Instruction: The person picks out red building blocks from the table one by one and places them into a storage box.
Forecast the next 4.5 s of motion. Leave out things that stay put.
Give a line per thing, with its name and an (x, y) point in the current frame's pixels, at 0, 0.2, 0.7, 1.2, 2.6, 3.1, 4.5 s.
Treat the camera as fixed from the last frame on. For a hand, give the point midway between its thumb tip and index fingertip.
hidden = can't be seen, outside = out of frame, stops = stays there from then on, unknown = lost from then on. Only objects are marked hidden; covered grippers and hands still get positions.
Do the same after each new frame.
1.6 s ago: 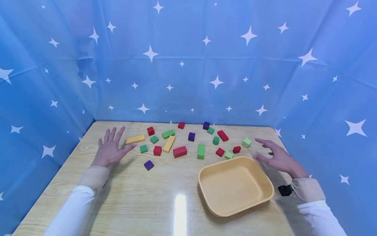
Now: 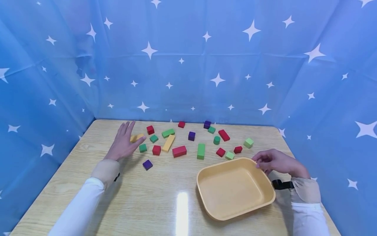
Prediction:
red cube block: (150, 130) (150, 130) (150, 130) (150, 130) (151, 128) (155, 126) (178, 133)
left hand: (143, 129) (146, 128) (155, 127) (158, 127) (156, 129) (161, 126) (184, 133)

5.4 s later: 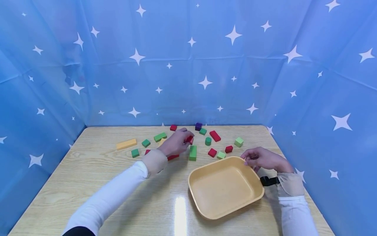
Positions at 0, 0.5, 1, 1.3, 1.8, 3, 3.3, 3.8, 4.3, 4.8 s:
red cube block: (190, 140) (203, 144) (218, 151) (228, 160) (235, 167) (235, 175) stops
left hand: (197, 141) (211, 146) (225, 154) (234, 161) (240, 169) (241, 178) (245, 179) (248, 178) (248, 174) (244, 162)

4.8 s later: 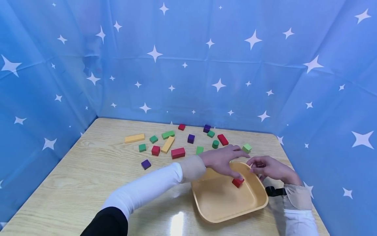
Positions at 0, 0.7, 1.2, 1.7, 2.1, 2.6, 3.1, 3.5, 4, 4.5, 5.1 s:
red cube block: (156, 151) (156, 151) (156, 151) (156, 151) (156, 151) (156, 151) (156, 151) (157, 150) (163, 149) (171, 149) (182, 151)
left hand: (252, 169) (225, 148) (197, 139) (182, 144) (174, 148) (165, 152) (161, 155) (163, 154) (169, 152) (178, 153) (190, 155)

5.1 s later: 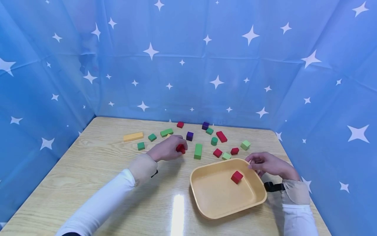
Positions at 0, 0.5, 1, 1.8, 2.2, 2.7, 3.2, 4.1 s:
red cube block: (180, 149) (188, 151) (198, 155) (219, 167) (227, 173) (241, 187) (248, 195) (250, 197)
left hand: (188, 153) (195, 156) (204, 159) (224, 172) (232, 178) (246, 191) (251, 198) (255, 201)

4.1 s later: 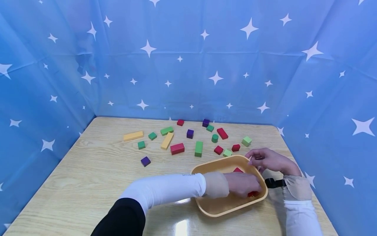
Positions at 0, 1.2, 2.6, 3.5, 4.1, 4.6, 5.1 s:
left hand: (257, 197) (258, 192) (218, 143) (198, 147) (192, 151) (188, 152) (187, 152)

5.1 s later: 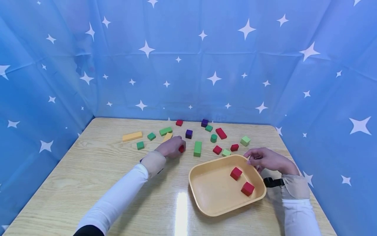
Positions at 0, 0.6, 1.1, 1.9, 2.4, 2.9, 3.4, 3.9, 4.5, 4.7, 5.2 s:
long red rectangular block: (181, 149) (182, 151) (187, 152) (197, 154) (204, 155) (217, 163) (226, 174) (228, 181) (229, 185) stops
left hand: (186, 152) (187, 153) (194, 154) (201, 157) (210, 158) (221, 168) (230, 180) (232, 185) (233, 188) (234, 187) (234, 192)

